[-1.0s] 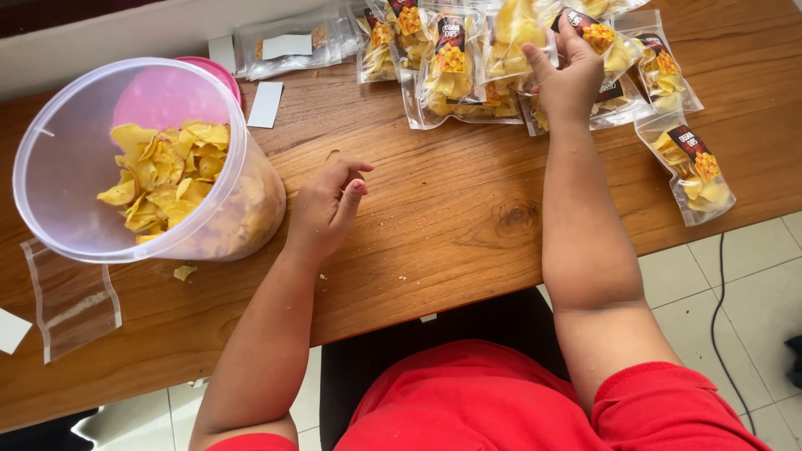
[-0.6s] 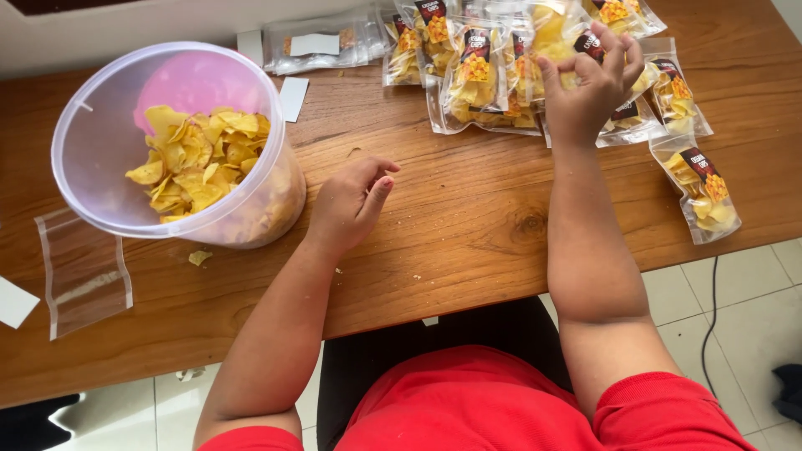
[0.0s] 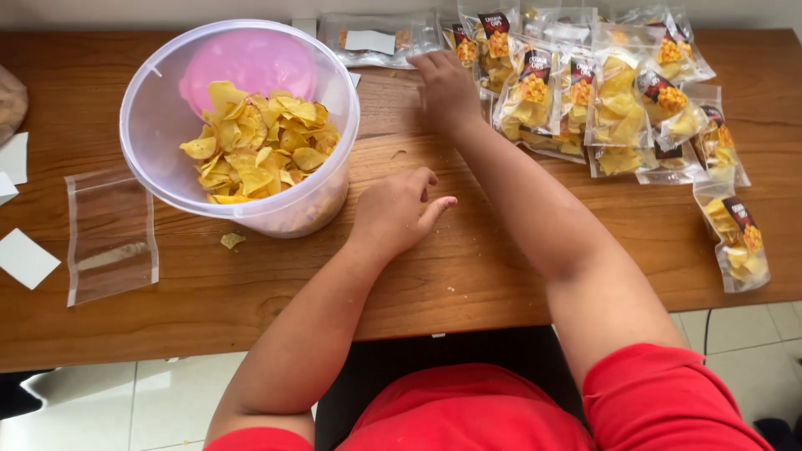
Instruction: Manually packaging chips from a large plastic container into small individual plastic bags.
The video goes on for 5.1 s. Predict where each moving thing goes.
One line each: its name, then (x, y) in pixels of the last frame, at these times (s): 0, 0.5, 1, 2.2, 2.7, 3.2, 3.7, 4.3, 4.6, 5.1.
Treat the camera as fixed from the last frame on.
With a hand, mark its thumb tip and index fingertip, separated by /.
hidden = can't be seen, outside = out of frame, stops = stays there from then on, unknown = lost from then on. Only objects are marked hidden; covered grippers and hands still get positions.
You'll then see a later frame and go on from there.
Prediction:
empty clear labeled zip bag: (376, 41) (380, 44) (389, 48) (431, 165) (425, 167) (426, 165) (426, 153) (428, 183) (443, 185) (438, 186)
left hand: (451, 201)/(432, 185) (455, 204)/(428, 193) (447, 202)/(429, 186) (491, 219)/(465, 196) (485, 218)/(464, 199) (469, 205)/(460, 210) (468, 201)/(461, 207) (480, 243)/(498, 160) (485, 220)/(464, 132) (500, 223)/(506, 163)
right hand: (430, 80)/(410, 62) (426, 56)/(419, 46) (418, 43)/(422, 43) (472, 202)/(471, 181) (471, 204)/(473, 182) (469, 200)/(476, 181) (464, 183)/(482, 163) (462, 202)/(473, 186) (480, 193)/(485, 193) (468, 227)/(468, 200)

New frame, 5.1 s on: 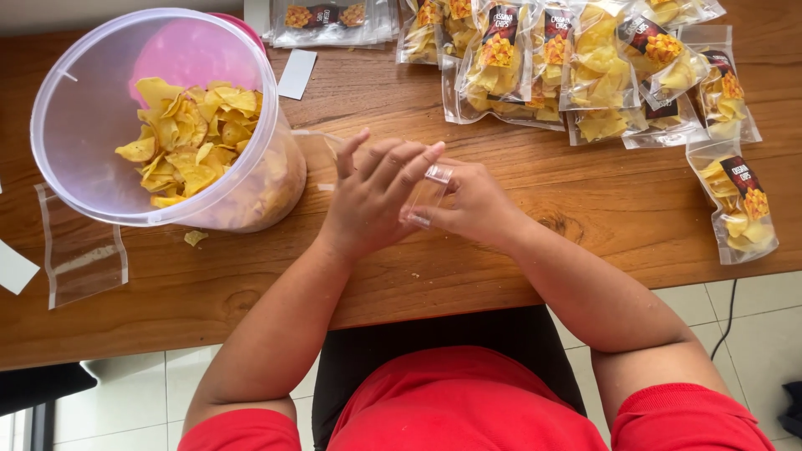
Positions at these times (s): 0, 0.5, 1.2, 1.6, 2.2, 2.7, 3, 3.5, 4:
empty clear labeled zip bag: (376, 173) (395, 175) (366, 180) (366, 174) (377, 190) (384, 196) (378, 193) stops
handful of yellow chips: (164, 99) (164, 99) (164, 99) (164, 99) (164, 99) (164, 99) (158, 104) (170, 108) (191, 128)
left hand: (439, 210)/(437, 145) (405, 176)/(390, 115) (431, 211)/(412, 154) (423, 217)/(413, 152) (431, 218)/(414, 166) (439, 229)/(421, 170) stops
right hand: (412, 215)/(412, 185) (427, 195)/(422, 154) (423, 178)/(423, 168) (379, 103)/(378, 95) (232, 161)/(128, 84) (224, 169)/(159, 91) (226, 168)/(156, 130) (225, 134)/(165, 121) (217, 132)/(166, 122)

